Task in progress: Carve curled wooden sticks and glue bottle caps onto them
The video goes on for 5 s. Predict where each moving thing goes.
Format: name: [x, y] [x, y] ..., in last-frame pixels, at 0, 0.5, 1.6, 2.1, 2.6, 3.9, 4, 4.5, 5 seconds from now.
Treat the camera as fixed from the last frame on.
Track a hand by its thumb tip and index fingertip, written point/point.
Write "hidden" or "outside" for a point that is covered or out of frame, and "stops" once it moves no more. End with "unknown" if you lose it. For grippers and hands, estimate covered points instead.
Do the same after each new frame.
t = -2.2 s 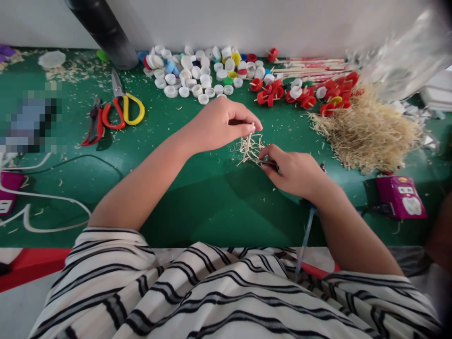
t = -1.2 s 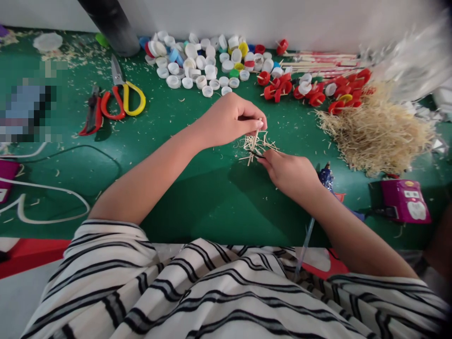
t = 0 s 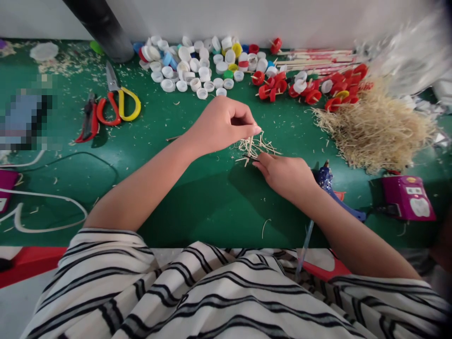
short pale wooden stick: [251, 141] [255, 147] [263, 148] [262, 146] [253, 145] [250, 151] [250, 151] [251, 152] [248, 151]
small metal carving knife: [259, 160] [266, 165] [289, 167] [262, 195] [277, 159] [257, 158] [256, 159] [259, 158] [257, 165]
left hand: [262, 130]/[250, 136] [259, 142]/[253, 148] [264, 143]/[259, 149] [262, 141]/[257, 146] [254, 134]/[250, 140] [254, 143]/[248, 151] [254, 144]/[248, 151] [253, 145]/[246, 152] [251, 141]/[241, 148]
right hand: [257, 164]/[263, 166] [265, 167]/[269, 170] [279, 173]/[282, 174] [261, 193]/[256, 193] [271, 162]/[262, 155] [256, 160]/[264, 164] [256, 161]/[264, 165] [256, 161]/[264, 165] [257, 168]/[264, 170]

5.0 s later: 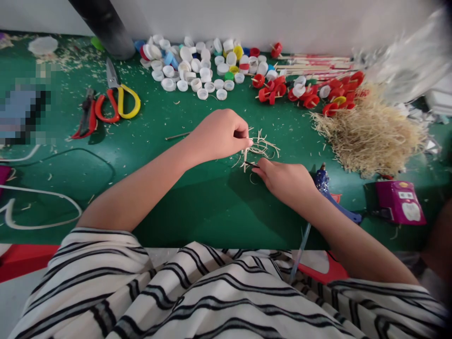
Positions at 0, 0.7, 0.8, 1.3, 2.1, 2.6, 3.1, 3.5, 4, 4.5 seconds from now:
small metal carving knife: [255, 166] [255, 159] [255, 161] [257, 156] [254, 163] [254, 159] [255, 172] [253, 173] [279, 167] [263, 246]
right hand: [255, 168]/[262, 171] [254, 161]/[260, 164] [254, 164]/[261, 166] [254, 158]/[262, 163] [252, 165]/[260, 167] [252, 161]/[261, 165] [255, 175]/[262, 177] [252, 174]/[261, 176] [275, 168]/[283, 170] [265, 242]/[266, 252]

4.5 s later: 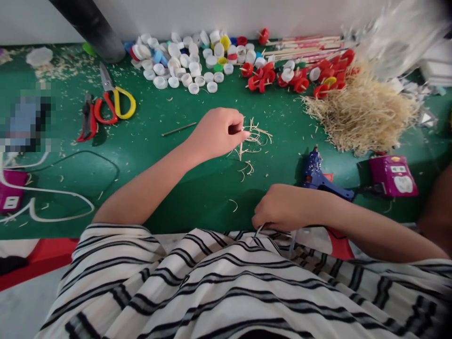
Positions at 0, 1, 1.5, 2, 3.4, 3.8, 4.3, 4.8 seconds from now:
small metal carving knife: [261, 228] [257, 186] [269, 156] hidden hidden hidden hidden hidden
left hand: [243, 134]/[231, 138] [242, 133]/[228, 137] [242, 140]/[233, 143] [245, 144]/[233, 147] [243, 140]/[234, 144] [243, 137]/[239, 144] [243, 137]/[237, 143] [242, 136]/[235, 142]
right hand: [262, 224]/[264, 233] [261, 183]/[240, 180] [265, 162]/[259, 152] [264, 169]/[243, 159] [266, 167]/[247, 161] [265, 160]/[243, 152] [261, 166]/[243, 160] [264, 168]/[246, 160]

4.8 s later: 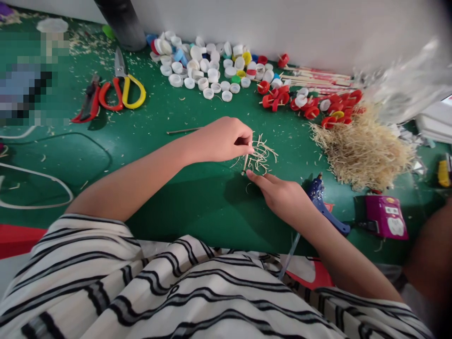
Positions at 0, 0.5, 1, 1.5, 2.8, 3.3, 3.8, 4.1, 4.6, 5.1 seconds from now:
short pale wooden stick: [246, 159] [246, 160] [247, 160] [249, 159] [248, 159] [247, 162] [249, 161] [249, 160] [251, 159] [242, 139]
left hand: [250, 150]/[241, 154] [249, 150]/[239, 153] [250, 150]/[240, 154] [254, 151]/[240, 154] [253, 149]/[242, 155] [251, 154]/[239, 161] [261, 169]/[251, 174] [260, 167]/[249, 171] [253, 152]/[240, 161] [245, 128]/[232, 137]
right hand: [265, 185]/[248, 174] [265, 183]/[248, 172] [262, 179]/[246, 167] [264, 183]/[246, 173] [267, 171]/[250, 162] [264, 180]/[247, 170] [271, 185]/[250, 174] [275, 185]/[253, 177] [266, 189]/[249, 187] [263, 181]/[256, 178]

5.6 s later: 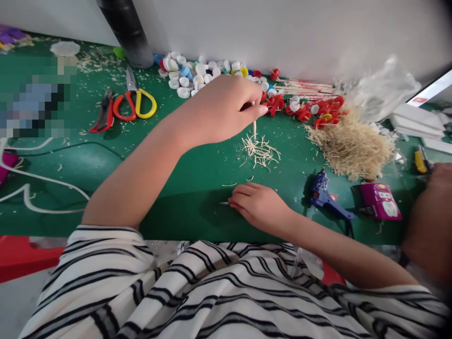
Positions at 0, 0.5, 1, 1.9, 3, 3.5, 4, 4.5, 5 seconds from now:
short pale wooden stick: [255, 124] [256, 138] [253, 154] stops
small metal carving knife: [227, 202] [251, 160] [277, 168] [260, 162] [255, 167] [251, 159] [252, 161] [251, 164] [251, 165]
left hand: [263, 108]/[240, 121] [264, 128]/[249, 137] [251, 152]/[247, 158] [251, 148]/[252, 154] [250, 149]/[251, 152] [251, 148]/[249, 151] [251, 148]/[248, 152] [257, 149]/[251, 154] [250, 149]/[247, 154]
right hand: [235, 201]/[233, 206] [259, 161]/[255, 164] [275, 172]/[272, 167] [264, 164]/[256, 161] [256, 168]/[256, 169] [256, 162]/[256, 163] [256, 164]/[256, 165] [256, 168]/[257, 169] [257, 169]/[256, 171]

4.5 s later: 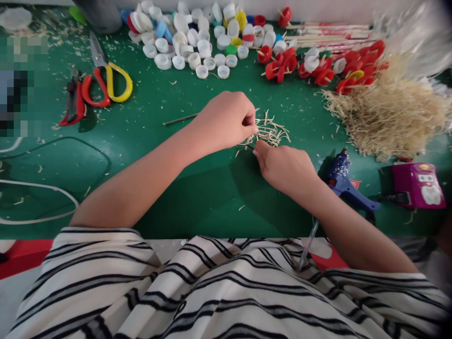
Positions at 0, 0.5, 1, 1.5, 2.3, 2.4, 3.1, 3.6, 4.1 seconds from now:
right hand: [258, 153]/[260, 153] [259, 155]/[259, 156] [257, 150]/[259, 152] [259, 144]/[261, 144] [259, 149]/[259, 148] [259, 151]/[259, 150] [260, 146]/[259, 145] [259, 149]/[259, 151] [257, 149]/[257, 150]

